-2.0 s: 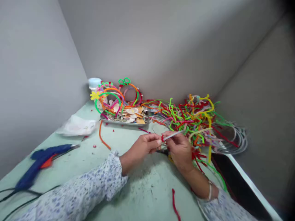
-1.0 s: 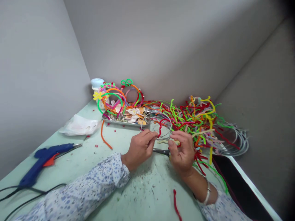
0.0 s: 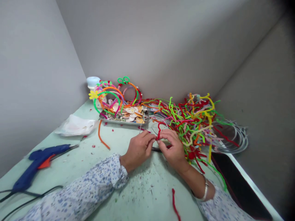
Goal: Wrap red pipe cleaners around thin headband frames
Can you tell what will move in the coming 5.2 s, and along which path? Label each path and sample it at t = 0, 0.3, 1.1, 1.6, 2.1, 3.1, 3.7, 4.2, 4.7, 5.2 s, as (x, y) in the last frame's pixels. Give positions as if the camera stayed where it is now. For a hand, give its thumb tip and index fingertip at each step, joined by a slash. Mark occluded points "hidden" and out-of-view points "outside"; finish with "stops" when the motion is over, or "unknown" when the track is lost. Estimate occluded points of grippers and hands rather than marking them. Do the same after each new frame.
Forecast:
long red pipe cleaner: (159, 125) (160, 125) (168, 128) (171, 126) (172, 127) (175, 144) (176, 142) (176, 146) stops
left hand: (153, 140)/(157, 139) (153, 141)/(157, 140) (154, 147)/(156, 148) (154, 141)/(158, 142) (155, 140)/(158, 140) (154, 138)/(158, 138) (154, 140)/(159, 138) (155, 139)/(158, 138) stops
right hand: (161, 141)/(159, 138) (158, 141)/(159, 140) (156, 148)/(156, 143) (160, 143)/(158, 138) (160, 141)/(159, 141) (159, 142)/(158, 140) (159, 140)/(157, 144) (160, 139)/(159, 143) stops

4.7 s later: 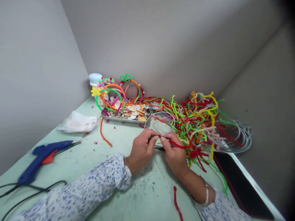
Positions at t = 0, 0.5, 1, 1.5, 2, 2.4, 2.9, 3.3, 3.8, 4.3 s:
thin grey headband frame: (160, 122) (164, 123) (166, 126) (166, 126) (165, 126) (164, 125) (157, 119) (154, 118) (156, 118) (157, 120)
long red pipe cleaner: (178, 146) (179, 146) (179, 146) (179, 145) (179, 143) (179, 143) (177, 141) (175, 139) (174, 137) (175, 136)

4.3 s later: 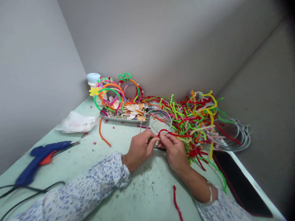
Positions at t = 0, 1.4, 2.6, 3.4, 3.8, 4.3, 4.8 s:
thin grey headband frame: (157, 119) (157, 121) (176, 134) (163, 119) (160, 118) (157, 121) (157, 123)
long red pipe cleaner: (175, 135) (171, 127) (162, 124) (164, 119) (182, 158) (169, 113) (173, 116)
left hand: (157, 138)/(157, 141) (154, 134)/(156, 135) (164, 151)/(169, 154) (157, 141)/(161, 143) (157, 139)/(160, 138) stops
right hand: (162, 136)/(159, 140) (173, 125)/(173, 124) (169, 128)/(163, 126) (159, 136)/(160, 122) (164, 138)/(159, 132) (161, 138)/(154, 134) (160, 135)/(157, 137)

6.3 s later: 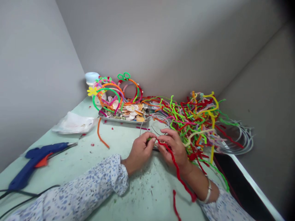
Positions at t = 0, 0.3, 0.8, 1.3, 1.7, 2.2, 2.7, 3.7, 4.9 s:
long red pipe cleaner: (177, 170) (180, 166) (179, 167) (180, 167) (181, 165) (181, 163) (182, 164) (189, 163) (188, 160)
right hand: (159, 144)/(158, 139) (162, 144)/(159, 140) (161, 144)/(158, 141) (162, 144)/(158, 141) (163, 143)/(160, 140) (165, 138)/(162, 138) (165, 137)/(160, 141) (168, 134)/(167, 138) (168, 133)/(168, 138)

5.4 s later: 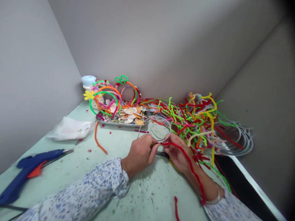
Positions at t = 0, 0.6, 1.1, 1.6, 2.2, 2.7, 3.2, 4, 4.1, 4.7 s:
thin grey headband frame: (156, 126) (158, 128) (164, 136) (166, 139) (152, 121) (156, 122) (155, 125) (154, 127) stops
long red pipe cleaner: (190, 164) (181, 170) (179, 169) (177, 170) (164, 139) (159, 134) (164, 134) stops
left hand: (157, 145)/(157, 145) (157, 145)/(155, 145) (158, 151)/(158, 151) (162, 153)/(161, 156) (152, 141)/(153, 141) (154, 146)/(156, 147) (156, 144)/(157, 147) (156, 144)/(159, 145) (155, 144)/(159, 145) (154, 143)/(157, 144)
right hand: (170, 136)/(167, 140) (164, 140)/(163, 138) (165, 137)/(165, 135) (165, 136)/(166, 135) (172, 138)/(171, 134) (159, 139)/(155, 144) (160, 140)/(159, 144) (160, 144)/(158, 141) stops

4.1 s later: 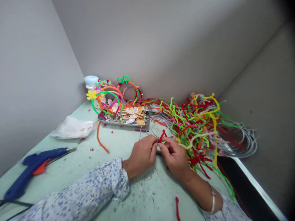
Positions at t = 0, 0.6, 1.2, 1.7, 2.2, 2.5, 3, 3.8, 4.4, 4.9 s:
long red pipe cleaner: (164, 133) (165, 135) (162, 129) (162, 130) (162, 129) (164, 131) (161, 136) (155, 125) (171, 130) (176, 128)
right hand: (161, 145)/(159, 141) (161, 144)/(159, 143) (164, 139)/(167, 138) (162, 142)/(162, 137) (162, 143)/(160, 139) (158, 146)/(157, 142) (158, 150)/(155, 150) (160, 144)/(160, 140) (161, 145)/(159, 143) (159, 146)/(158, 146)

